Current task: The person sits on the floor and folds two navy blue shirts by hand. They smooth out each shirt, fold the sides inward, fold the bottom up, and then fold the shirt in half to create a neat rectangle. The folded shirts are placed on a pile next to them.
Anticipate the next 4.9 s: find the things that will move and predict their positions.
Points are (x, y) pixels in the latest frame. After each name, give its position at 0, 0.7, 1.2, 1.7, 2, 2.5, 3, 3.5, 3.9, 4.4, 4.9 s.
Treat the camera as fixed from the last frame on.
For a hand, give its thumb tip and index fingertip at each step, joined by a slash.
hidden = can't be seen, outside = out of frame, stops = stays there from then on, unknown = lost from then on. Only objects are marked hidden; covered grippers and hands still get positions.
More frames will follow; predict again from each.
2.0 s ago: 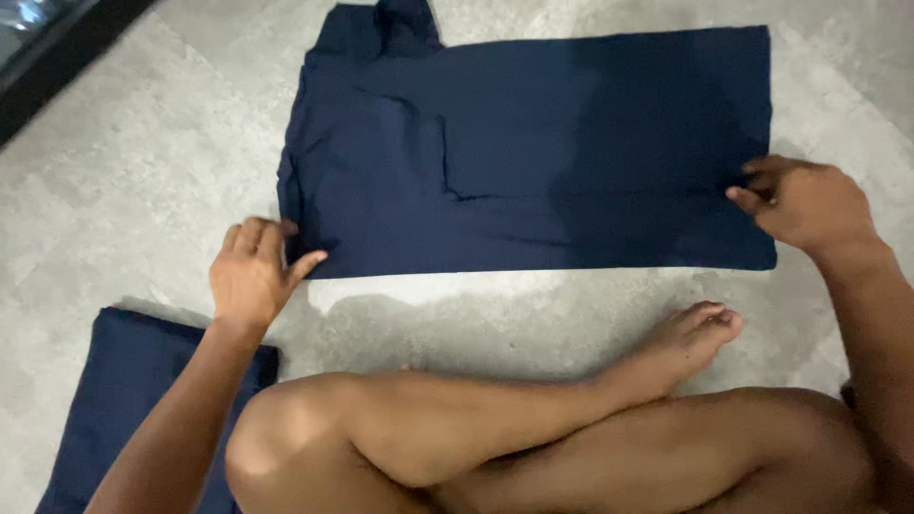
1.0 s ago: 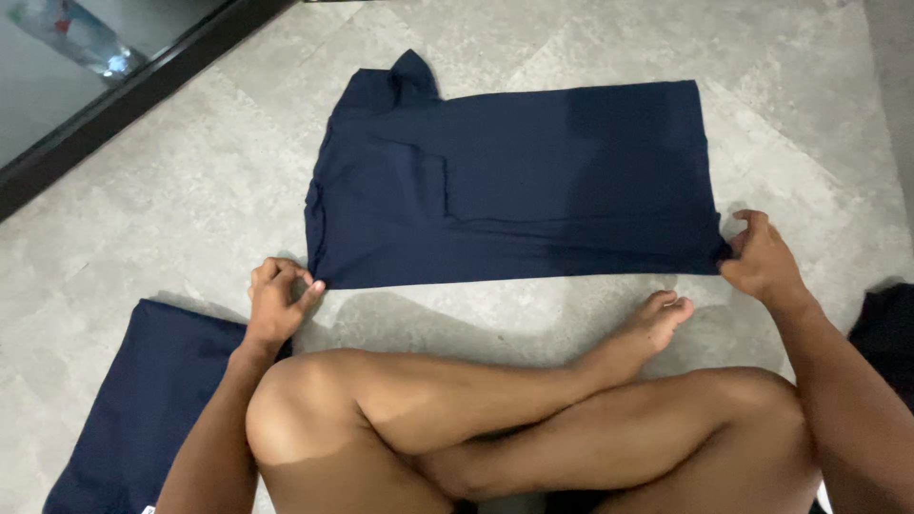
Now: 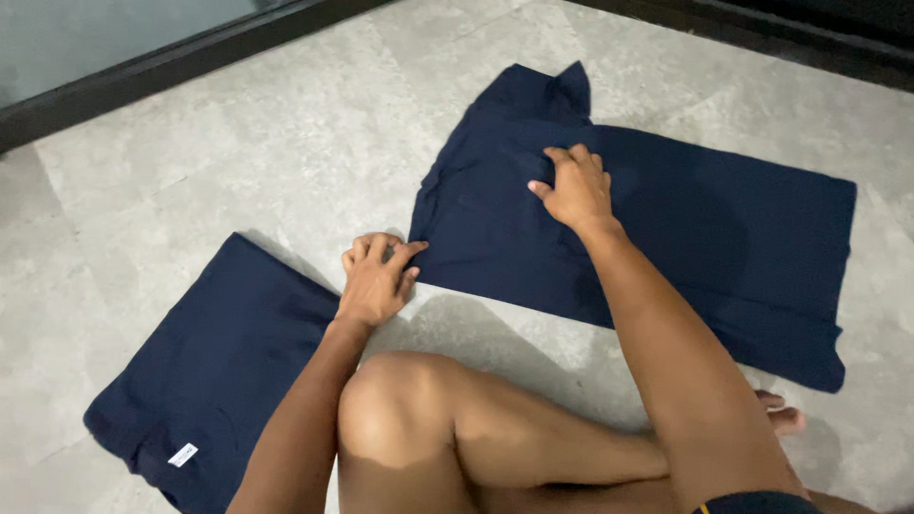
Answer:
navy blue T-shirt: (628, 231) (623, 239) (621, 246) (625, 245) (626, 243) (626, 236) (630, 231) (647, 235) (643, 235) (630, 265) (633, 268)
left hand: (417, 272)/(423, 247) (415, 275)/(419, 249) (416, 274)/(421, 248) (432, 285)/(448, 268) (432, 282)/(445, 265) (434, 282)/(447, 265) (434, 296)/(444, 252) (440, 305)/(466, 261) (464, 263)/(459, 259) (440, 295)/(437, 285) (487, 219)/(470, 186)
right hand: (536, 187)/(547, 152) (512, 209)/(510, 198) (483, 285)/(484, 282) (491, 294)/(488, 290) (512, 300)/(512, 295) (618, 355)/(603, 317) (792, 390)/(807, 364) (799, 380)/(803, 354) (815, 371)/(823, 365) (790, 398)/(789, 394) (828, 340)/(816, 339)

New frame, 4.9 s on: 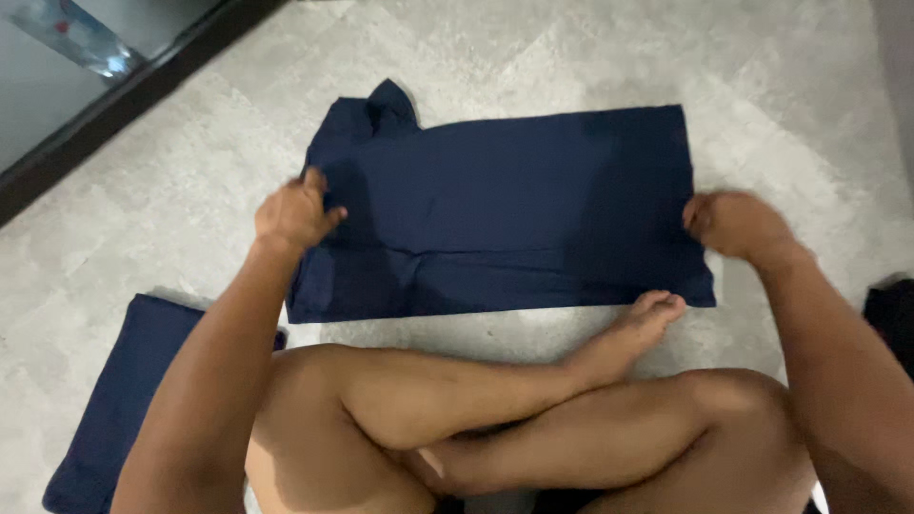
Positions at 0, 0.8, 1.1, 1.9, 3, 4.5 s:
navy blue T-shirt: (497, 217) (506, 206) (500, 232) (493, 247) (495, 251) (501, 255)
left hand: (344, 213)/(321, 188) (335, 102)/(348, 83) (347, 172)/(352, 168) (364, 291)/(357, 295) (335, 197)/(292, 174) (319, 206)/(305, 194)
right hand: (698, 227)/(692, 230) (676, 144)/(675, 128) (681, 191)/(681, 181) (708, 224)/(697, 212) (681, 239)/(685, 220) (443, 205)/(450, 195)

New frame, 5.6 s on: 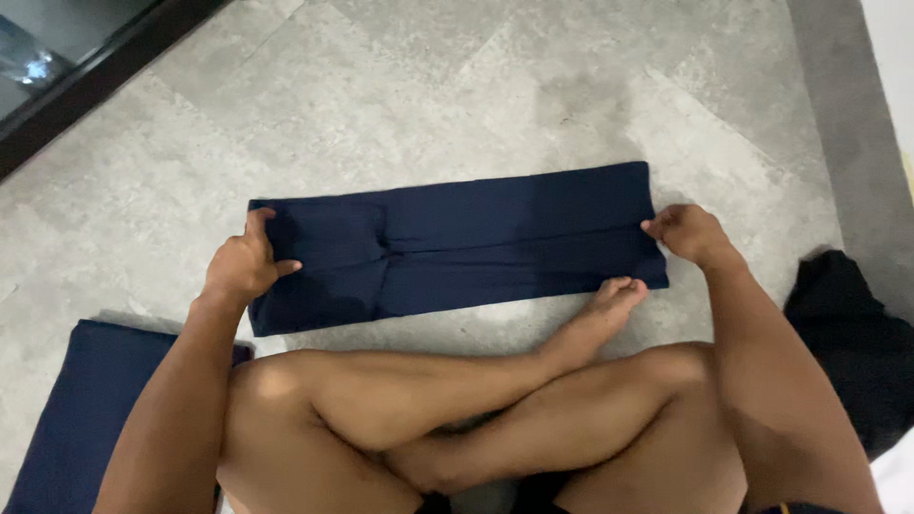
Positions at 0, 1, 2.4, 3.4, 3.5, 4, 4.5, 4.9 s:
navy blue T-shirt: (457, 246) (459, 245) (468, 222) (501, 229) (500, 231) (500, 235) (485, 232) (491, 232)
left hand: (295, 265)/(268, 221) (281, 264)/(258, 231) (609, 157)/(625, 134) (650, 148)/(666, 134) (642, 147)/(655, 141) (619, 150)/(628, 149) (589, 165)/(591, 164) (628, 174)/(642, 176)
right hand: (645, 221)/(653, 231) (636, 214)/(652, 213) (641, 219)/(653, 210) (642, 206)/(644, 212) (642, 206)/(643, 210) (644, 232)/(649, 224) (629, 242)/(626, 239) (617, 242)/(634, 224)

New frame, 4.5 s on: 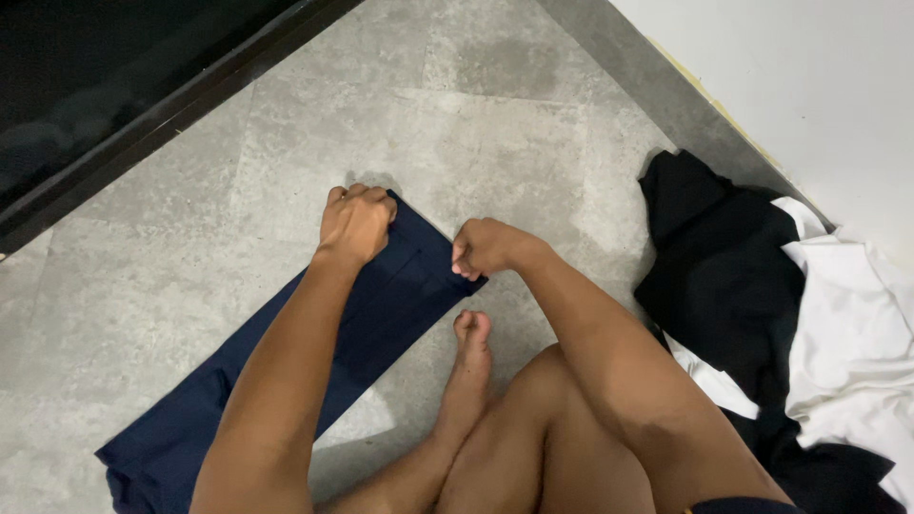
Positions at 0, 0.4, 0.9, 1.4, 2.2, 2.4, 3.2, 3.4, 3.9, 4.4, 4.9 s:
navy blue T-shirt: (314, 354) (315, 355) (312, 357) (296, 363) (244, 398) (226, 421) (199, 449) (202, 450) (198, 451) (187, 462) (195, 457)
left hand: (386, 222)/(387, 219) (407, 222)/(423, 214) (405, 212)/(420, 211) (380, 217)/(392, 214) (243, 304)/(248, 304) (191, 364)/(201, 357) (93, 489)/(100, 476) (109, 498)/(116, 478) (140, 510)/(117, 500) outside/(105, 512) outside/(101, 484)
right hand: (455, 276)/(455, 270) (452, 276)/(461, 246) (462, 281)/(470, 256) (464, 279)/(455, 257) (331, 390)/(317, 382) (298, 452)/(284, 440) outside outside (282, 443)/(267, 405) (294, 445)/(261, 416) (297, 428)/(270, 417)

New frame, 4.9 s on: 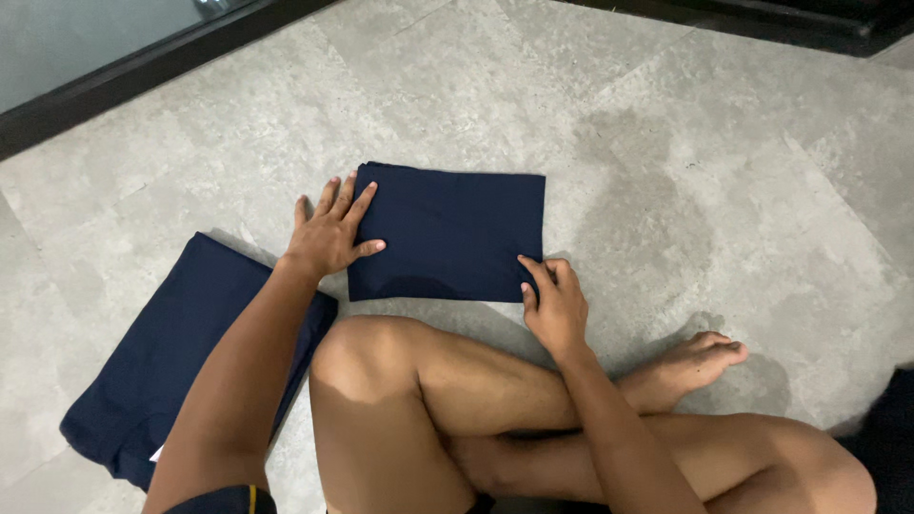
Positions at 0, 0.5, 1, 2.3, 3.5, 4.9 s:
navy blue T-shirt: (448, 234) (448, 240) (448, 239) (540, 262) (574, 226) (580, 224)
left hand: (387, 245)/(373, 187) (348, 272)/(372, 248) (341, 284)/(380, 264) (464, 236)/(451, 242) (495, 207)/(477, 180) (514, 206)/(491, 160)
right hand: (526, 286)/(520, 260) (530, 309)/(502, 275) (556, 297)/(521, 277) (648, 279)/(634, 277) (649, 271)/(652, 219) (647, 266)/(659, 213)

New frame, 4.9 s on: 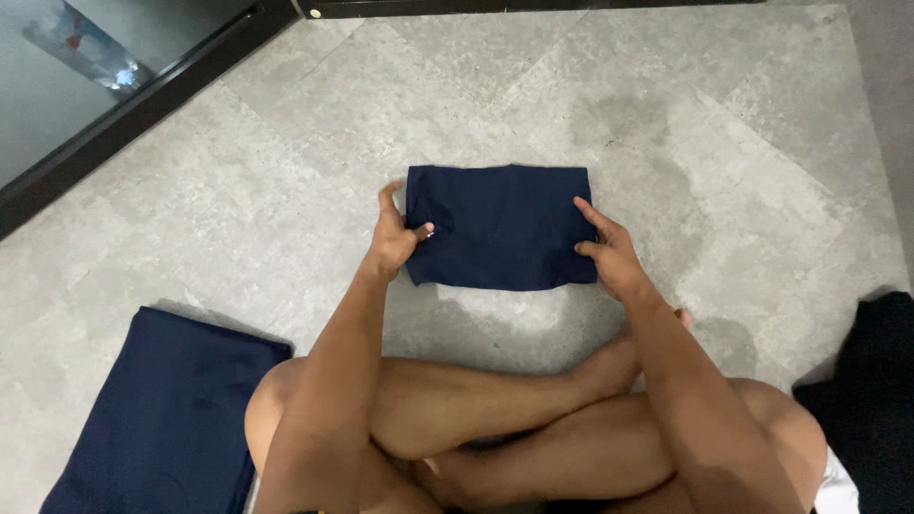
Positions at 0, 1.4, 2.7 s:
navy blue T-shirt: (500, 226) (61, 483) (150, 486)
left hand: (431, 222)/(401, 183) outside outside
right hand: (575, 253)/(575, 199) (163, 386)/(74, 369) (192, 409)/(174, 381)

